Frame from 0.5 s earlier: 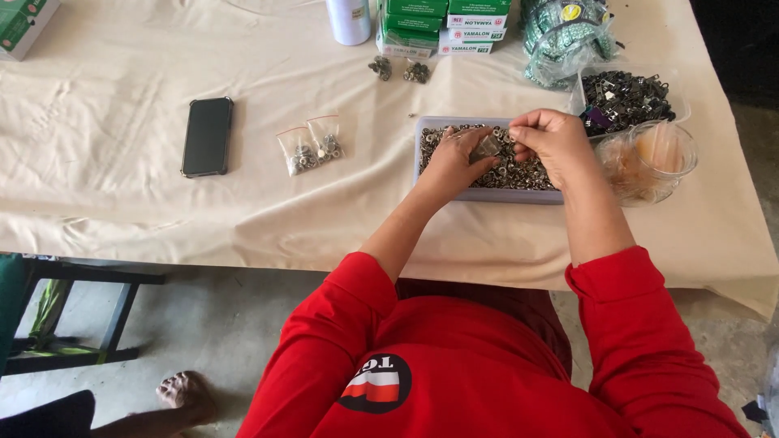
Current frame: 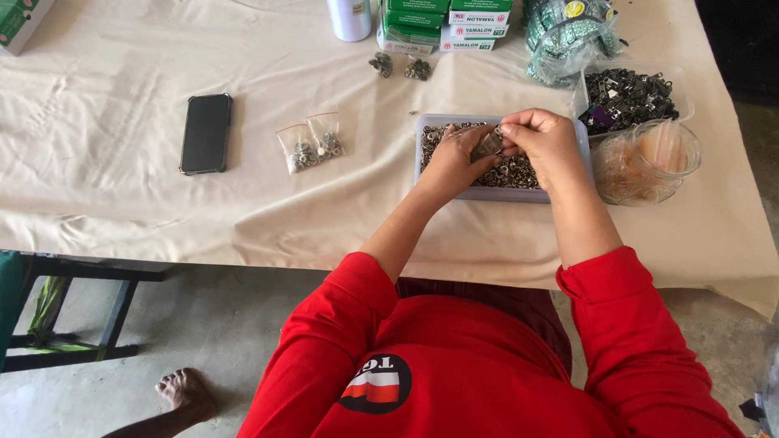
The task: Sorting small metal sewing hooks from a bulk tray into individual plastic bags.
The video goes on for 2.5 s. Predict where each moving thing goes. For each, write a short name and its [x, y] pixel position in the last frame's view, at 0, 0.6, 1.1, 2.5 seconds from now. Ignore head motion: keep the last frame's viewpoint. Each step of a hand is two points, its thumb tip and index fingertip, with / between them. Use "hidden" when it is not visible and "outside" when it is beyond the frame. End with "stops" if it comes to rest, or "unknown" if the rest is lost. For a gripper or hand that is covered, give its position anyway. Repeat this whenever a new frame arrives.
small clear plastic bag of metal hooks: [489, 144] [489, 143] [487, 143] [393, 163]
left hand: [498, 158]/[494, 128] [497, 159]/[493, 128] [495, 157]/[493, 125] [409, 172]/[410, 170]
right hand: [504, 126]/[505, 120] [506, 131]/[502, 123] [505, 135]/[500, 127] [522, 186]/[518, 162]

